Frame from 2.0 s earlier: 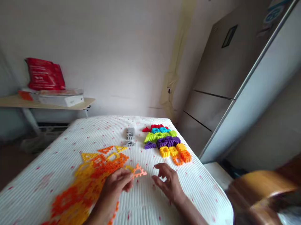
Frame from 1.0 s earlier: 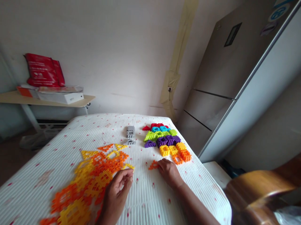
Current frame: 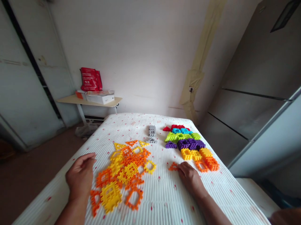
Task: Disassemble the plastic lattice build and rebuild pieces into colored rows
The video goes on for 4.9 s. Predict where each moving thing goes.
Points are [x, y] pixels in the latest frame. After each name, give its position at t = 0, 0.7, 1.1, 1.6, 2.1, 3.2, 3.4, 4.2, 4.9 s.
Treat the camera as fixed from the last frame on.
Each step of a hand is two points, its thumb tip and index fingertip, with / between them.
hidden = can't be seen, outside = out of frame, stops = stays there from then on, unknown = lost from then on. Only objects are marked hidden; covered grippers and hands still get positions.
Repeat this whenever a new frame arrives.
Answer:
orange triangle lattice piece: [174, 167] [173, 167] [175, 167] [180, 166] [188, 167] stops
orange triangle lattice piece: hidden hidden hidden hidden [144, 154] [144, 154] [144, 155] [169, 154] [187, 165]
left hand: [94, 157]/[93, 154] [126, 166]/[131, 158] [125, 163]/[128, 160] [124, 163]/[127, 161] [127, 164]/[129, 160] [123, 166]/[129, 162] [122, 167]/[129, 162] [124, 164]/[128, 160] [175, 171]/[176, 167]
right hand: [180, 168]/[177, 173] [180, 168]/[177, 171] [182, 168]/[179, 172] [186, 167]/[183, 172] [193, 169]/[191, 170] [166, 163]/[162, 161] [149, 159]/[147, 156] [178, 161]/[171, 157] [196, 169]/[189, 166]

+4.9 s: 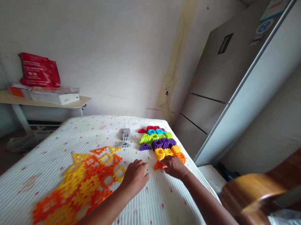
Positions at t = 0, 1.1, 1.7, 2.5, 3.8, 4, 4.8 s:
orange triangle lattice piece: [158, 167] [148, 170] stops
orange triangle lattice piece: [159, 164] [148, 168] [148, 168] [147, 168] hidden hidden hidden
orange triangle lattice piece: [117, 159] [117, 159] [117, 159] [114, 160] [147, 167] stops
left hand: [147, 173]/[149, 169] [142, 173]/[144, 172] [141, 172]/[142, 170] [119, 157]/[119, 152] [141, 174]/[148, 165] [141, 174]/[148, 167] [140, 172]/[147, 168]
right hand: [167, 167]/[162, 165] [156, 170]/[153, 172] [154, 171]/[151, 168] [154, 168]/[152, 171] [154, 167]/[150, 166] [154, 167]/[151, 167] [155, 170]/[150, 169]

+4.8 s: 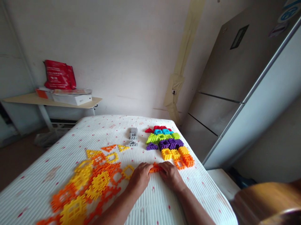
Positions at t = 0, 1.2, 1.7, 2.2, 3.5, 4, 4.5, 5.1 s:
orange triangle lattice piece: hidden hidden hidden hidden [150, 158] [158, 160] [156, 166] [155, 166]
left hand: [146, 172]/[154, 168] [140, 171]/[146, 167] [118, 165]/[117, 159] [122, 159]/[121, 154] [148, 173]/[152, 173] [144, 165]/[148, 159] [146, 169]/[152, 170] [147, 170]/[152, 170]
right hand: [162, 170]/[157, 168] [161, 172]/[159, 164] [161, 169]/[159, 166] [161, 169]/[158, 167] [152, 168]/[149, 167] [163, 165]/[164, 166] [165, 169]/[161, 168] [164, 170]/[160, 167]

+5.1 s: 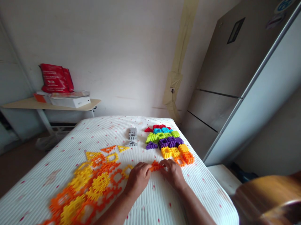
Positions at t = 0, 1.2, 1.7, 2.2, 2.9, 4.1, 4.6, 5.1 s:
orange square lattice piece: [98, 161] [98, 161] [98, 159] [99, 158] [100, 156] [145, 174] [146, 172] [189, 155]
left hand: [147, 169]/[152, 169] [145, 171]/[153, 167] [114, 156]/[116, 155] [101, 158]/[101, 152] [99, 154]/[97, 156] [140, 173]/[139, 171] [141, 173]/[138, 173] [138, 172]/[137, 173]
right hand: [164, 168]/[160, 166] [162, 169]/[159, 166] [164, 165]/[162, 160] [163, 165]/[161, 162] [163, 165]/[160, 165] [148, 178]/[149, 171] [147, 182]/[149, 166] [192, 158]/[194, 155]

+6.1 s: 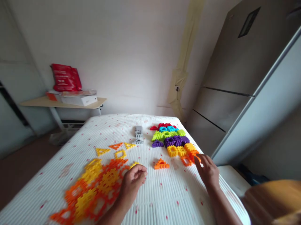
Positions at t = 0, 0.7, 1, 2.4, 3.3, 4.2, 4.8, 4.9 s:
orange triangle lattice piece: [116, 146] [121, 143] [124, 141] [162, 162] [159, 163] [159, 163] hidden hidden
orange triangle lattice piece: hidden hidden hidden hidden hidden [135, 153] [156, 156] [158, 156]
right hand: [195, 159]/[195, 156] [189, 163]/[186, 164] [189, 161]/[187, 163] [167, 165]/[165, 165] [169, 164]/[166, 160] [161, 166]/[159, 165] [161, 161]/[160, 156] [164, 159]/[162, 155]

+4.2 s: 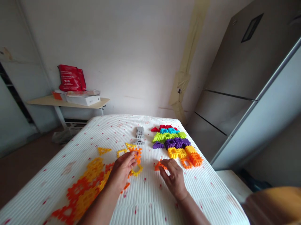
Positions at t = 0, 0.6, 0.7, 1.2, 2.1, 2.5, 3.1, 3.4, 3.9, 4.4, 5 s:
orange triangle lattice piece: [136, 154] [157, 157] [159, 157] [163, 162] [162, 164] [161, 164] [161, 164] [161, 164] hidden hidden hidden
orange triangle lattice piece: hidden hidden hidden hidden hidden hidden [129, 160] [142, 155] [161, 158] [162, 162] [162, 163]
left hand: [134, 152]/[137, 153] [151, 161]/[152, 155] [151, 161]/[154, 155] [154, 166]/[160, 165] [153, 167]/[159, 165] [129, 161]/[134, 158] [128, 158]/[131, 158] [136, 155]/[136, 155] [156, 162]/[156, 159] [155, 164]/[158, 163] [155, 164]/[159, 164]
right hand: [162, 168]/[159, 166] [162, 162]/[161, 158] [165, 161]/[163, 157] [168, 165]/[165, 161] [168, 167]/[164, 164] [170, 161]/[168, 160] [171, 161]/[168, 161] [166, 164]/[163, 162] [166, 163]/[164, 158] [167, 163]/[164, 161] [167, 164]/[165, 163]

